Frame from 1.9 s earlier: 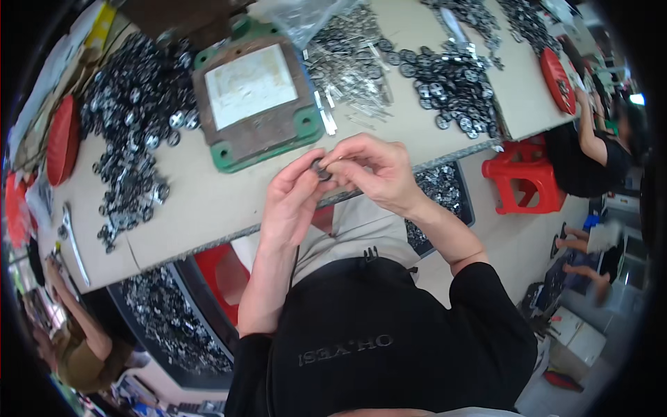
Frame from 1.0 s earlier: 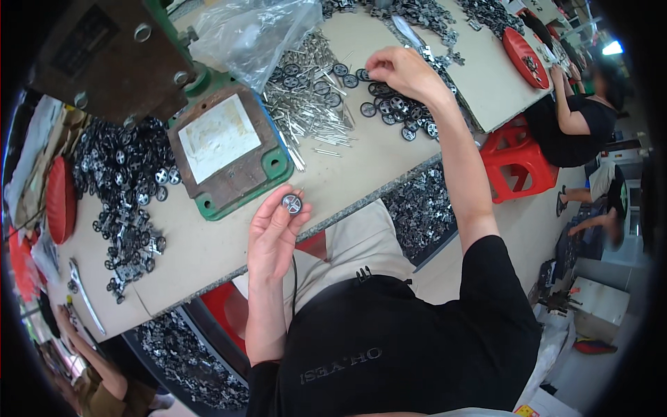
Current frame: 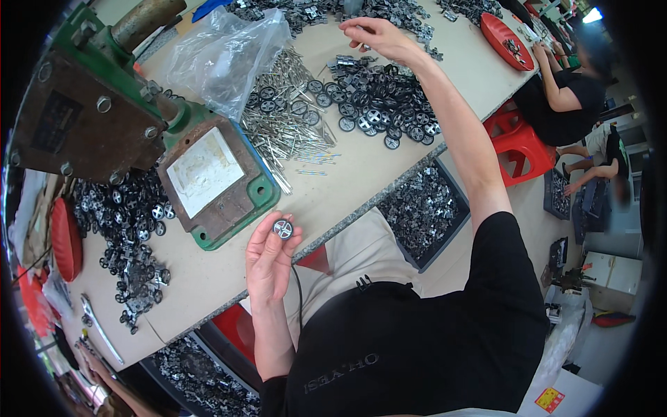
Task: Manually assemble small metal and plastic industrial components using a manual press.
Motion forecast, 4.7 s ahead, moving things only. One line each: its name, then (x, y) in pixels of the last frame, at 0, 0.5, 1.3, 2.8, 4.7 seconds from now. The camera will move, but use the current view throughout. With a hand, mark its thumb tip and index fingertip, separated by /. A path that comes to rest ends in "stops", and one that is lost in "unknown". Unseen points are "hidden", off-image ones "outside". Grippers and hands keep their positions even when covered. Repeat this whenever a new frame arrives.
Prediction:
black spoked toy wheel: (282, 228) (286, 231) (281, 241) (324, 211) (301, 238)
thin metal axle pin: (293, 218) (295, 219) (292, 227) (340, 202) hidden
small grey metal chassis: (364, 40) (332, 162) (322, 186) (377, 192) (313, 229)
left hand: (273, 234)/(276, 212) (276, 237)/(280, 214) (278, 247)/(275, 225) (328, 216)/(320, 194) (298, 238)/(304, 215)
right hand: (347, 32)/(341, 30) (328, 164)/(323, 155) (325, 204)/(324, 183) (373, 209)/(377, 183) (346, 203)/(337, 186)

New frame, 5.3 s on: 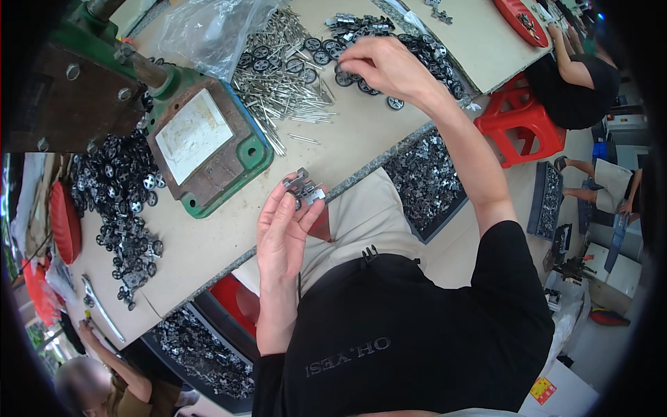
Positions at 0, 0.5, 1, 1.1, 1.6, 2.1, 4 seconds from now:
black spoked toy wheel: (292, 200) (297, 195) (302, 192) (302, 193) (298, 192) hidden (194, 126)
small grey metal chassis: (304, 189) (310, 185) (316, 183) (316, 184) (311, 184) (245, 185) (184, 123)
black spoked toy wheel: (344, 78) (357, 121) (334, 172) (333, 172) (330, 173) (244, 182) (182, 117)
left hand: (285, 198)/(292, 176) (290, 196)/(299, 173) (301, 196)/(303, 171) (302, 197)/(302, 171) (307, 198)/(299, 174) (258, 190)/(238, 158) (188, 126)/(177, 119)
right hand: (348, 69)/(347, 64) (358, 134)/(345, 113) (345, 175)/(325, 158) (344, 176)/(324, 159) (335, 175)/(326, 167) (262, 205)/(241, 170) unknown

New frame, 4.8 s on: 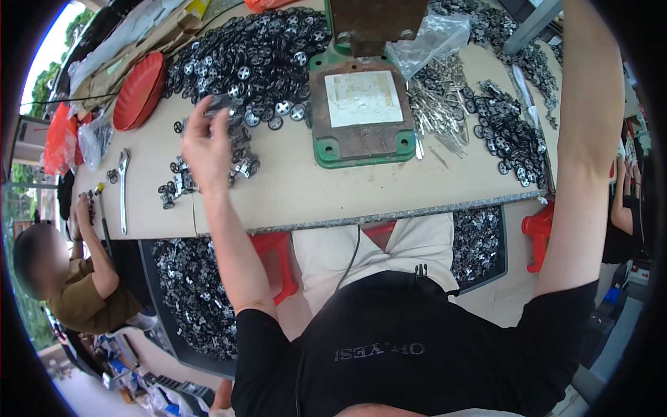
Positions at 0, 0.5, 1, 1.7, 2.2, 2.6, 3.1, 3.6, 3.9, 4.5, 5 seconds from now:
black spoked toy wheel: hidden hidden (313, 158) (392, 186) (391, 185) (393, 184) (390, 185) (391, 186) (395, 182) (386, 191) (394, 192)
thin metal axle pin: hidden (431, 155) (431, 150) (401, 179) (403, 181) (404, 177) (401, 179) (402, 179) (409, 175) (401, 182) (411, 185)
small grey metal chassis: hidden hidden hidden hidden hidden hidden (483, 85) (486, 77) (457, 131) (430, 164) (432, 169)
left hand: (223, 117)/(211, 107) (271, 125)/(256, 120) (311, 164)/(311, 144) (383, 188)/(392, 168) (383, 188)/(393, 170) (384, 186)/(394, 168) (382, 186)/(391, 170) (383, 187)/(392, 169) (389, 184)/(396, 167) (380, 194)/(386, 175) (392, 196)/(393, 178)

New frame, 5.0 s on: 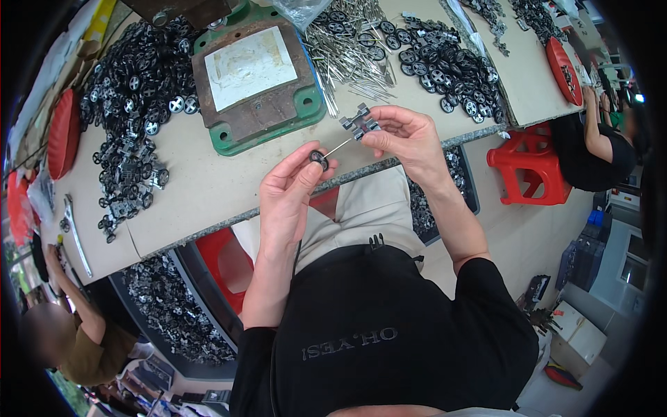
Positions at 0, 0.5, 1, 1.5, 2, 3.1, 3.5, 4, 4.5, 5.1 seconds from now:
small grey metal chassis: (361, 123) (359, 125) (354, 124) (354, 140) (345, 141) (335, 142) (328, 144) (335, 142) (334, 142) (288, 115)
black spoked toy wheel: hidden hidden hidden hidden hidden (404, 54) (384, 75) (363, 128) (359, 132) (300, 109)
left hand: (316, 166)/(316, 143) (320, 167)/(313, 143) (327, 168)/(320, 143) (328, 165)/(321, 141) (330, 166)/(319, 140) (317, 159)/(322, 137) (311, 158)/(317, 139) (324, 158)/(323, 133) (332, 162)/(321, 135) (286, 128)/(281, 108)
right hand: (368, 136)/(362, 116) (362, 141)/(358, 119) (362, 137)/(359, 115) (361, 141)/(358, 120) (354, 149)/(347, 133) (405, 60)/(408, 44) (392, 82)/(377, 66) (372, 138)/(351, 114) (361, 142)/(353, 135) (324, 129)/(315, 103)

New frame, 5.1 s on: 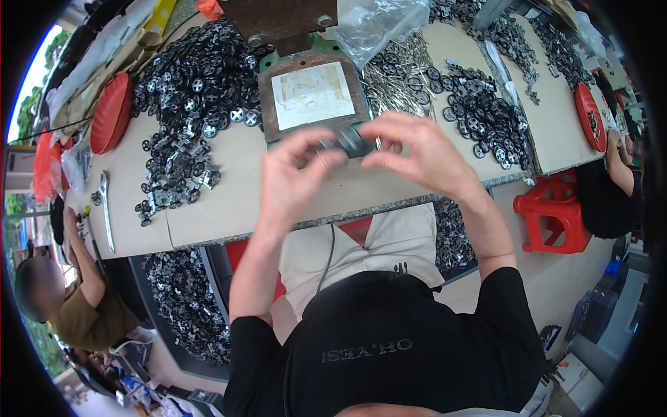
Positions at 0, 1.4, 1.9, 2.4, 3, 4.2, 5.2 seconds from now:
black spoked toy wheel: hidden (307, 88) (307, 88) (156, 145) hidden hidden hidden
small grey metal chassis: (342, 144) (296, 79) (297, 80) (155, 141) hidden hidden hidden
black spoked toy wheel: (352, 140) (304, 70) (305, 72) (156, 136) hidden hidden hidden
black spoked toy wheel: hidden hidden hidden hidden hidden (244, 135) (364, 179)
left hand: (338, 154)/(335, 136) (300, 88)/(291, 81) (303, 84)/(291, 74) (165, 142)/(152, 136) (174, 141)/(173, 135) (240, 131)/(238, 119) (354, 181)/(363, 160)

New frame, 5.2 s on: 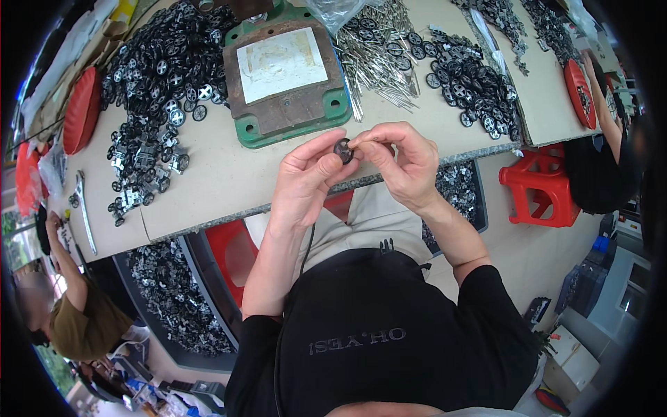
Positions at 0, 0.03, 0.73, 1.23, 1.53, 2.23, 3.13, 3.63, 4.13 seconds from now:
black spoked toy wheel: (343, 151) (343, 152) (345, 149) (345, 146) (349, 145) (350, 148) (362, 157) (345, 156) (348, 155)
thin metal axle pin: (353, 149) (354, 148) (359, 145) (362, 139) (364, 135) (368, 140) (380, 150) (361, 151) (365, 151)
small grey metal chassis: hidden hidden (450, 33) (430, 19) (416, 77) (395, 122) (378, 149) (365, 144) (368, 145)
left hand: (332, 154)/(341, 130) (333, 155)/(343, 131) (335, 151)/(342, 128) (337, 147)/(344, 125) (342, 147)/(347, 124) (355, 156)/(348, 130) (366, 166)/(360, 138) (337, 154)/(345, 134) (340, 152)/(348, 134)
right hand: (361, 146)/(363, 137) (362, 146)/(364, 138) (380, 133)/(374, 117) (423, 18)/(438, 17) (418, 86)/(413, 66) (391, 134)/(392, 110) (375, 158)/(372, 143) (436, 90)/(437, 74) (437, 84)/(434, 75)

